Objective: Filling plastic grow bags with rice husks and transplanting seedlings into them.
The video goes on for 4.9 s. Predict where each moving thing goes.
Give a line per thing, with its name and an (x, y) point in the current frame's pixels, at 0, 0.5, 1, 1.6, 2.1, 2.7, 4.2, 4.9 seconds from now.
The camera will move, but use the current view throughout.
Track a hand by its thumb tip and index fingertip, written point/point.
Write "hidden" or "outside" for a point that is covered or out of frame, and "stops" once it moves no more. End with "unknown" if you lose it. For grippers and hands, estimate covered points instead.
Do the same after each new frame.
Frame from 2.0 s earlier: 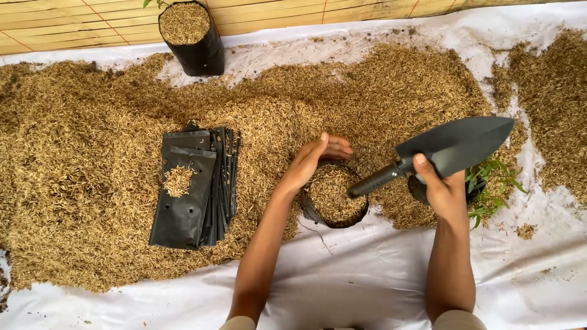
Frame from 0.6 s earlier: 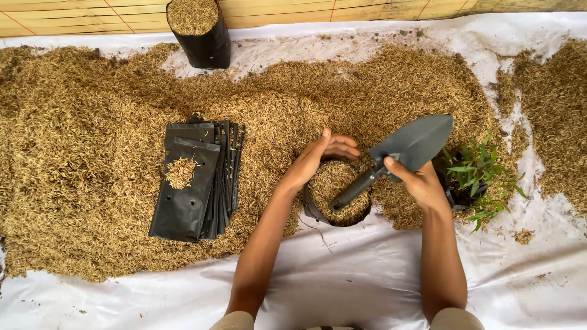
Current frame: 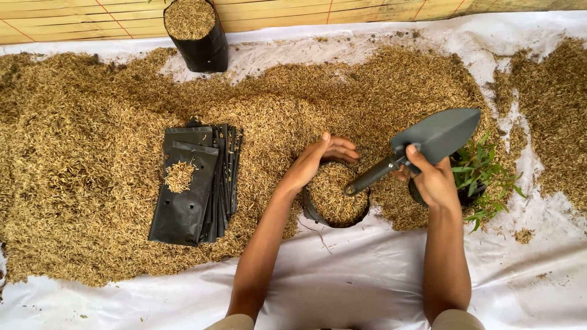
dark garden trowel: (417, 148) (395, 148) (390, 148) (381, 156) (394, 158) (406, 127) (403, 97) (399, 97)
flat black plastic grow bag: (184, 193) (184, 193) (184, 193) (184, 193) (184, 193) (184, 193) (184, 193) (192, 109)
left hand: (329, 131)/(356, 144) (317, 125)/(350, 138) (318, 126)/(349, 140) (317, 125)/(349, 139) (321, 127)/(351, 141) (309, 123)/(340, 135) (270, 161)/(268, 157) (208, 146)/(212, 136)
right hand: (410, 146)/(404, 139) (390, 147)/(388, 141) (387, 145)/(383, 140) (375, 154)/(374, 139) (388, 159)/(388, 146) (392, 157)/(395, 150) (408, 97)/(407, 97) (404, 99)/(405, 97)

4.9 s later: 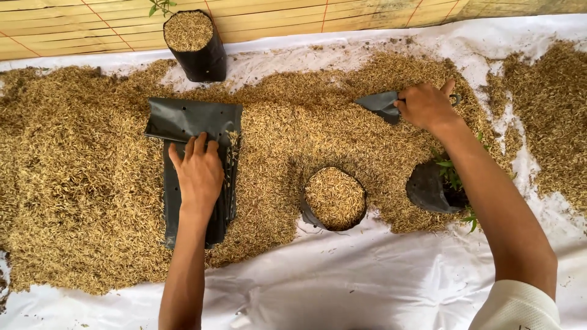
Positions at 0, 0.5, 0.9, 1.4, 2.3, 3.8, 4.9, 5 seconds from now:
dark garden trowel: (394, 105) (398, 104) (406, 97) (385, 161) (394, 178) (391, 183) (379, 194) (382, 199)
flat black plastic grow bag: (194, 121) (180, 129) (172, 145) (190, 179) stops
left hand: (210, 157)/(214, 146) (196, 148)/(202, 137) (186, 144)/(187, 142) (210, 174)/(208, 172) (265, 138)/(276, 114) (255, 162)/(266, 148) (305, 172)/(316, 163) (318, 180)/(324, 166)
right hand: (399, 106)/(400, 104) (403, 100)/(406, 99) (409, 93)/(416, 91) (387, 153)/(387, 148) (393, 167)/(406, 160) (394, 171)/(398, 160) (389, 183)/(389, 185) (395, 191)/(394, 193)

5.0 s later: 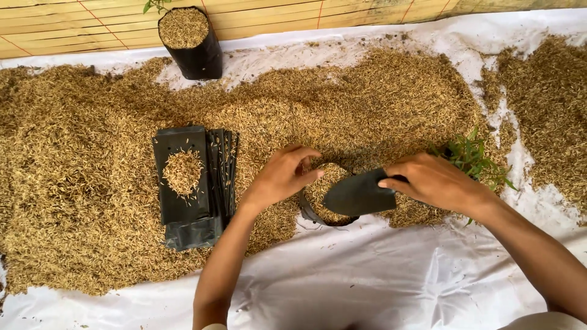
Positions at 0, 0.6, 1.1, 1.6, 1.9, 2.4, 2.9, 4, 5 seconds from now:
dark garden trowel: (378, 190) (381, 182) (378, 191) (439, 125) (406, 113) (415, 114) (395, 158) (388, 155) (383, 159)
left hand: (314, 172)/(320, 158) (314, 171)/(322, 165) (320, 169)/(328, 162) (339, 200)/(336, 156) (337, 174)/(336, 156) (331, 170)/(334, 151) (340, 179)/(335, 149) (329, 149)/(350, 160) (324, 145)/(347, 154)
right hand: (391, 181)/(390, 183) (396, 170)/(390, 166) (388, 181)/(390, 181) (449, 116)/(455, 113) (424, 120)/(423, 116) (421, 113)/(432, 117) (391, 158)/(399, 136) (380, 159)/(380, 161) (380, 160)/(379, 152)

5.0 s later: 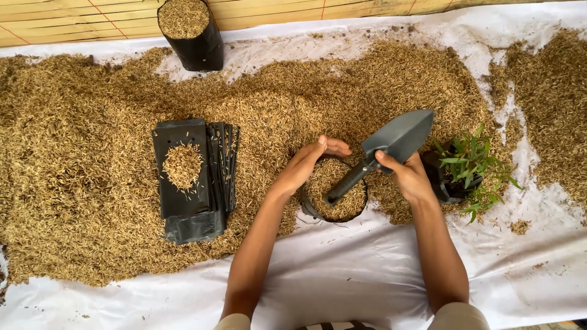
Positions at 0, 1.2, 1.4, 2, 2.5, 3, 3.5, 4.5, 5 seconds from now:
dark garden trowel: (385, 151) (391, 126) (404, 107) (401, 108) (386, 153) (400, 165) (367, 184) (376, 202) (360, 179)
left hand: (325, 136)/(349, 146) (323, 138)/(348, 150) (325, 138)/(349, 150) (316, 129)/(342, 139) (315, 130)/(333, 128) (316, 134)/(345, 143) (297, 121)/(340, 133) (298, 125)/(340, 139) (295, 122)/(334, 132)
right hand: (382, 153)/(381, 144) (386, 145)/(392, 131) (418, 117)/(420, 103) (413, 114)/(413, 116) (399, 146)/(403, 153) (413, 146)/(427, 159) (376, 178)/(386, 188) (388, 200)/(396, 202) (374, 174)/(373, 181)

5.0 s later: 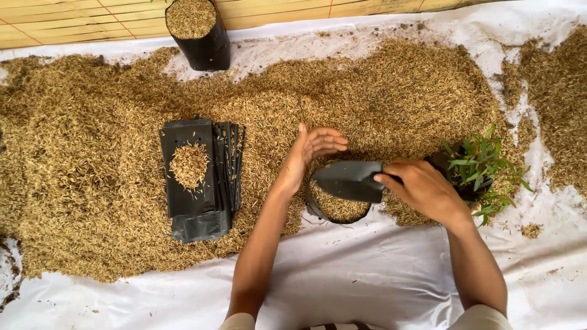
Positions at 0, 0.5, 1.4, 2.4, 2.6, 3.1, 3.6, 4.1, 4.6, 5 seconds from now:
dark garden trowel: (367, 181) (389, 115) (373, 129) stops
small green seedling: hidden hidden (494, 212) (500, 214) (496, 217) (515, 209) (531, 206) (518, 222) (378, 185) (331, 169)
left hand: (302, 122)/(341, 133) (336, 162)/(342, 164) (353, 196)/(351, 191) (352, 198)/(352, 190) (349, 197)/(347, 194) (352, 178)/(361, 149) (377, 195)/(382, 176) (387, 198)/(391, 186) (347, 183)/(356, 177) (327, 169)/(331, 167)
right hand: (381, 176)/(380, 182) (398, 124)/(405, 118) (496, 210)/(507, 198) (477, 206)/(489, 200) (483, 207)/(492, 204) (502, 202)/(507, 197) (521, 198)/(527, 197) (493, 199)/(499, 200) (360, 186)/(362, 175) (371, 192)/(348, 191)

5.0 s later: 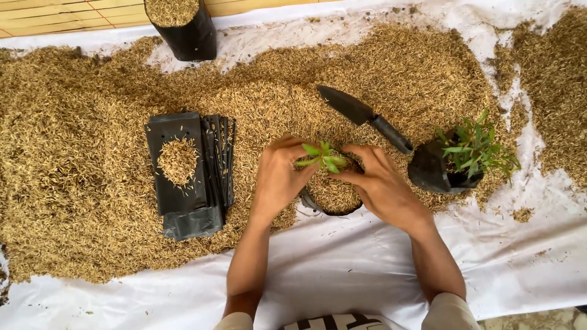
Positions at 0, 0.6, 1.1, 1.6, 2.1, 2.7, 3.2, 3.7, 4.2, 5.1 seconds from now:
dark garden trowel: (364, 115) (364, 115) (364, 115) (364, 115) (364, 115) (364, 115) (364, 115) (364, 115) (361, 117) (409, 71)
small green seedling: (323, 158) (346, 163) (343, 161) (342, 164) (343, 165) (351, 171) (339, 158) (336, 159) (337, 158) (341, 170)
left hand: (318, 158)/(322, 156) (326, 175)/(330, 170) (329, 183)/(333, 178) (327, 182)/(331, 177) (329, 186)/(334, 181) (328, 187)/(335, 182) (314, 188)/(324, 171) (320, 181)/(328, 170) (334, 170)/(341, 138) (337, 182)/(346, 158)
right hand: (363, 180)/(340, 179) (364, 183)/(331, 180) (373, 186)/(354, 180) (365, 193)/(345, 190) (351, 194)/(352, 177) (347, 180)/(348, 177) (345, 188)/(340, 175) (344, 184)/(336, 179) (379, 146)/(386, 124) (433, 74)/(440, 70)

